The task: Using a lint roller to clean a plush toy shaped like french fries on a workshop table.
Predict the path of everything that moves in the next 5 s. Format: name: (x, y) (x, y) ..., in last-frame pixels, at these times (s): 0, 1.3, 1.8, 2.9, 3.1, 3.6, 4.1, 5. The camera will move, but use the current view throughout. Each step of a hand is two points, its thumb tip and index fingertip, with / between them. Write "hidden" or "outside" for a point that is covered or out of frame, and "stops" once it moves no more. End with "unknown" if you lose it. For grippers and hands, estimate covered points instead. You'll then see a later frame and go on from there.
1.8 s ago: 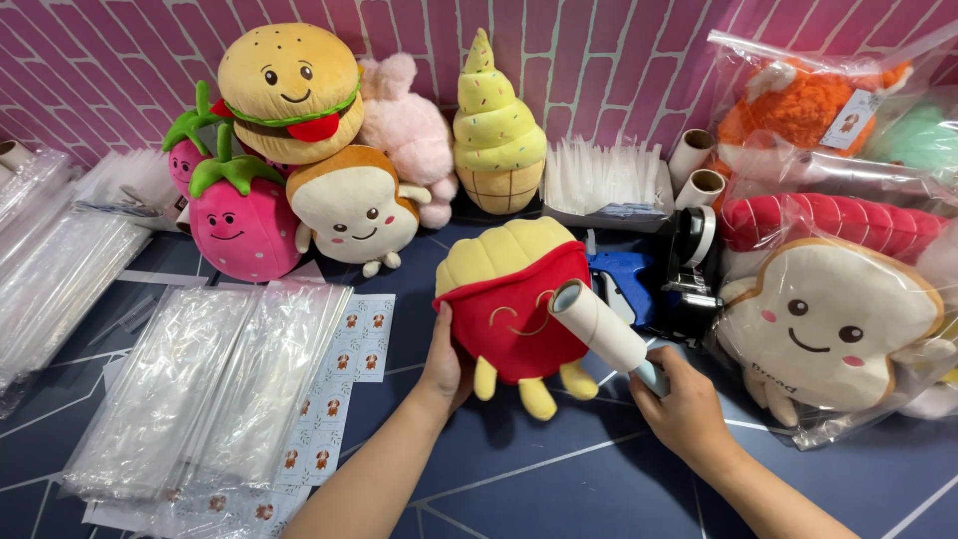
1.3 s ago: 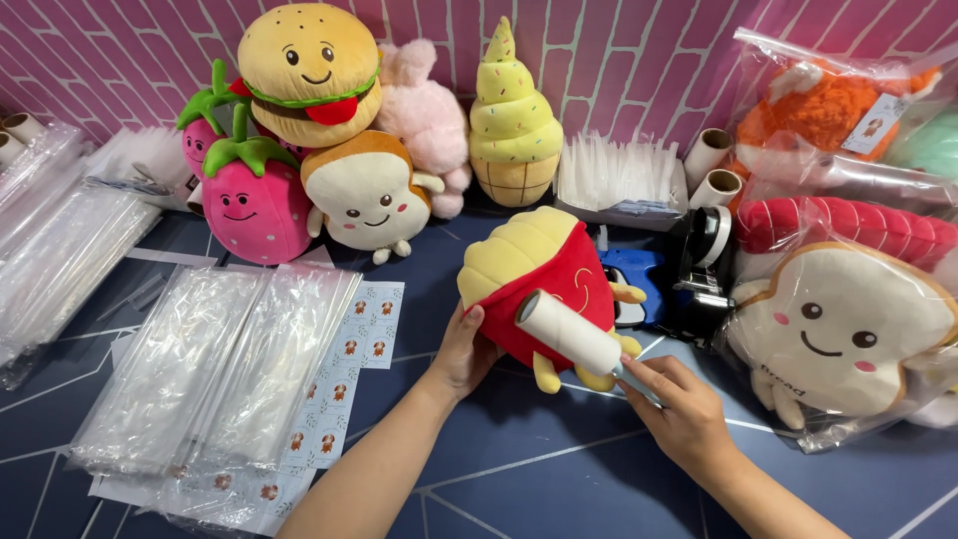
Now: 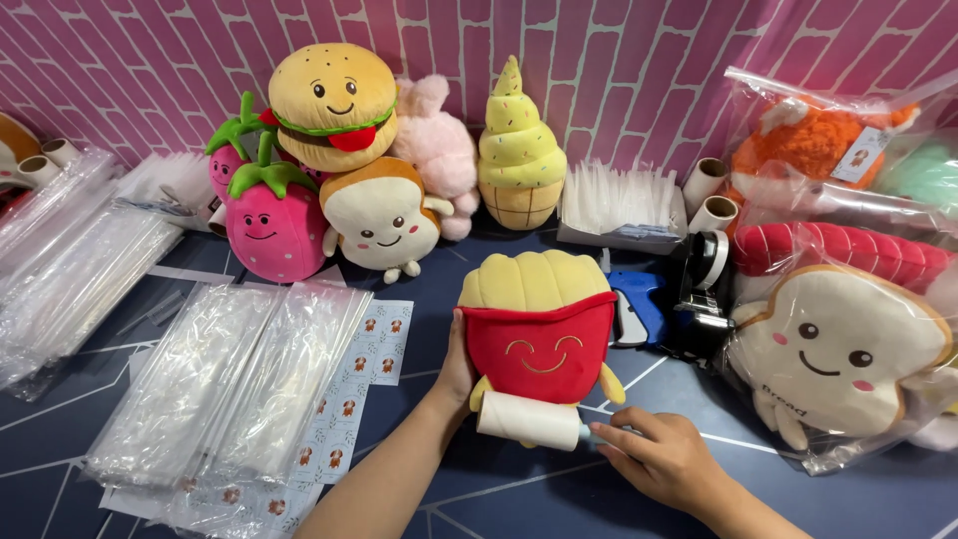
french fries plush toy: (536, 329) (518, 326) (515, 323) (530, 326) stops
lint roller with light blue handle: (540, 424) (557, 410) (553, 399) (584, 359) (547, 399) (594, 359) (563, 412) (574, 409)
left hand: (458, 307)/(503, 294) (440, 303)/(500, 296) (436, 304)/(494, 292) (453, 306)/(501, 288) stops
right hand: (605, 443)/(597, 426) (619, 439)/(610, 419) (611, 435)/(600, 411) (629, 413)/(623, 386) (610, 436)/(597, 413) (637, 405)/(636, 400) (611, 433)/(632, 437) (616, 435)/(642, 442)

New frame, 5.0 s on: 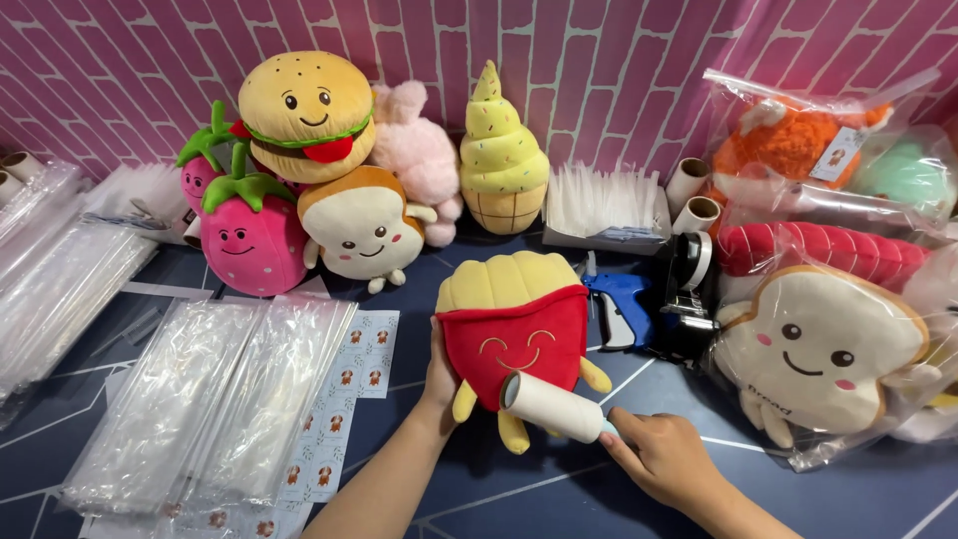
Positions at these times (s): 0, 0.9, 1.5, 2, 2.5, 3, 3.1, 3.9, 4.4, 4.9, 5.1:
lint roller with light blue handle: (563, 412) (583, 383) (578, 400) (567, 390) (560, 383) (568, 380) (584, 369) (583, 375) (560, 372) (574, 375) (569, 377)
left hand: (435, 315)/(485, 298) (461, 326)/(496, 310) (462, 327)/(492, 305) (459, 323)/(496, 307) (456, 322)/(491, 308) (455, 312)/(484, 300) (457, 310)/(486, 300) (463, 321)/(497, 308) (467, 327)/(495, 311) (452, 315)/(491, 302) (454, 316)/(496, 304)
right hand: (605, 436)/(631, 443) (618, 415)/(629, 417) (614, 425)/(638, 434) (605, 417)/(627, 426) (600, 410)/(620, 418) (607, 407)/(615, 398) (619, 400)/(621, 395) (625, 410)/(629, 404) (613, 402)/(632, 399) (625, 401)/(639, 395) (612, 404)/(639, 404)

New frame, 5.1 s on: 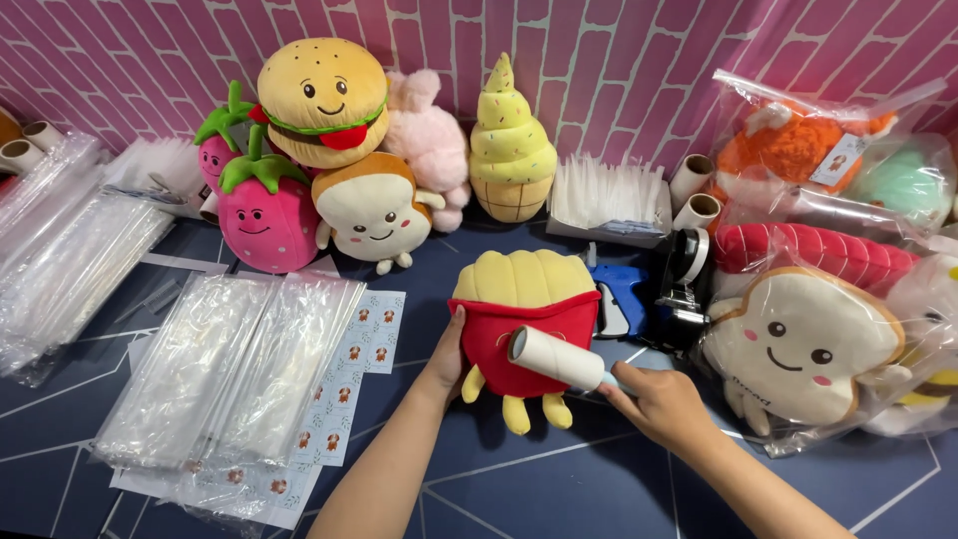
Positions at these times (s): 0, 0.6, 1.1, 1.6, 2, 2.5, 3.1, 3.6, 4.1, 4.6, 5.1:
french fries plush toy: (525, 322) (526, 323) (523, 323) (521, 326) (522, 326) (519, 326) (517, 329) (509, 321) stops
lint roller with light blue handle: (566, 362) (537, 360) (521, 388) (524, 422) (549, 382) (523, 454) (553, 382) (601, 331) (529, 432) (550, 372) (565, 343)
left hand: (459, 301)/(500, 291) (443, 304)/(496, 295) (449, 308)/(494, 301) (453, 305)/(496, 293) (458, 308)/(493, 292) (448, 297)/(489, 282) (466, 308)/(490, 290) (454, 301)/(483, 287) (448, 298)/(483, 282) (440, 298)/(485, 278) (451, 303)/(475, 287)
right hand: (605, 389)/(631, 391) (590, 388)/(598, 358) (582, 412)/(579, 389) (585, 440)/(580, 417) (595, 414)/(613, 415) (575, 460)/(595, 452) (590, 416)/(606, 415) (628, 373)/(640, 381) (574, 448)/(593, 445) (585, 404)/(602, 406) (592, 383)/(610, 387)

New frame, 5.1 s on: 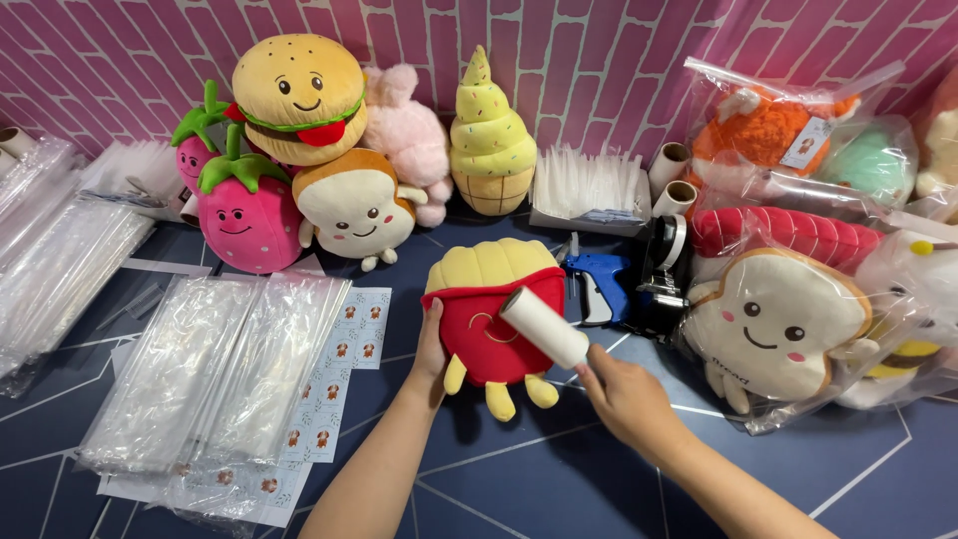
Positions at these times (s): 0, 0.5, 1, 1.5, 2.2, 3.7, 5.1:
french fries plush toy: (495, 313) (504, 317) stops
lint roller with light blue handle: (552, 332) (546, 363) (502, 422) (516, 404) (526, 415) (522, 409) (556, 334)
left hand: (438, 296)/(462, 280) (431, 295)/(467, 279) (433, 292)/(476, 278) (438, 291)/(476, 281) (454, 290)/(466, 276) (440, 295)/(464, 278) (427, 289)/(485, 287)
right hand: (580, 370)/(597, 374) (585, 396)/(599, 395) (549, 443)/(568, 436) (557, 424)/(576, 420) (568, 421)/(583, 420) (567, 425)/(588, 418) (606, 377)/(600, 354)

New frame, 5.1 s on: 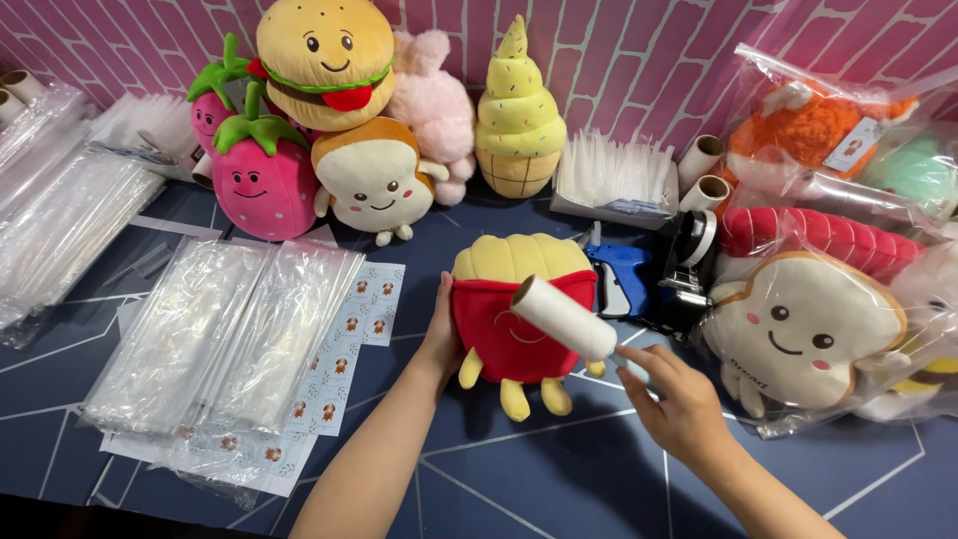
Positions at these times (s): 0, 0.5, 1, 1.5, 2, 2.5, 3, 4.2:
french fries plush toy: (522, 308) (519, 311) (533, 317) (535, 298) (534, 318) (557, 334) (523, 291) (530, 295)
lint roller with light blue handle: (575, 325) (584, 394) (645, 343) (649, 350) (598, 320) (612, 309) (626, 298) (531, 402)
left hand: (444, 270)/(502, 272) (445, 272)/(500, 269) (476, 289)/(497, 276) (549, 341)/(492, 263) (478, 346)/(476, 303) (524, 332)/(511, 285) (480, 298)/(475, 262) (483, 312)/(484, 276)
right hand: (623, 373)/(619, 349) (632, 432)/(626, 410) (673, 400)/(658, 386) (659, 399)/(653, 403) (611, 368)/(592, 375) (616, 366)/(599, 369) (645, 346)/(632, 354) (577, 429)/(574, 424)

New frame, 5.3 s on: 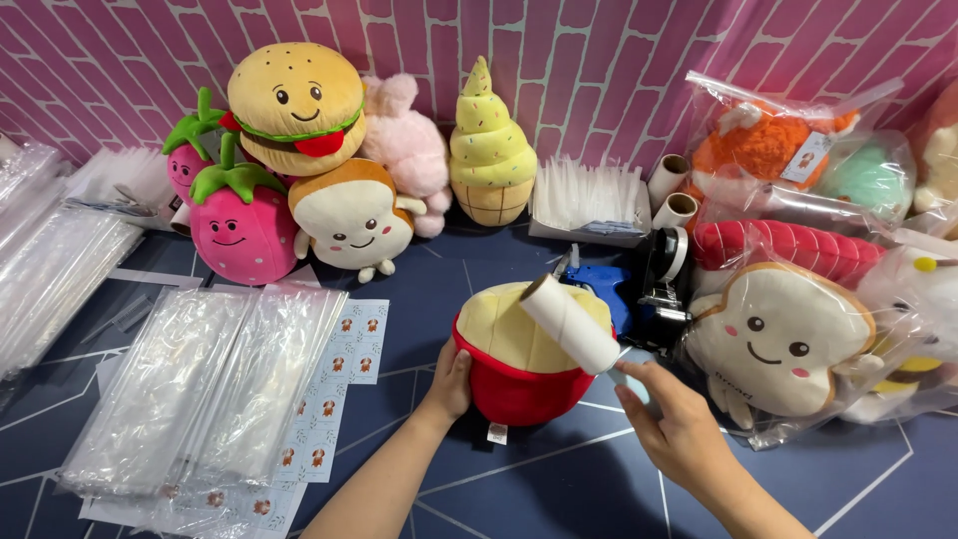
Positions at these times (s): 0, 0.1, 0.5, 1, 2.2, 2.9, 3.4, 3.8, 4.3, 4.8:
french fries plush toy: (531, 353) (531, 354) (528, 353) (515, 340) (523, 331) (511, 314) (512, 319) (511, 323) (534, 330) (534, 325)
lint roller with light blue handle: (579, 332) (561, 349) (543, 372) (697, 282) (544, 317) (548, 290) (543, 312) (589, 316) (537, 338) (503, 364)
left hand: (465, 349)/(493, 315) (464, 348)/(495, 317) (455, 347)/(490, 314) (468, 359)/(493, 316) (496, 360)/(500, 315) (487, 344)/(476, 297) (495, 355)/(474, 296) (493, 354)/(475, 295) (511, 370)/(492, 297) (526, 390)/(514, 328)
right hand: (622, 394)/(617, 368) (609, 411)/(601, 384) (611, 416)/(594, 392) (756, 351)/(747, 324) (618, 364)/(601, 332) (604, 335)/(583, 328) (596, 350)/(614, 374) (650, 351)/(633, 380) (602, 363)/(608, 389) (566, 396)/(584, 404)

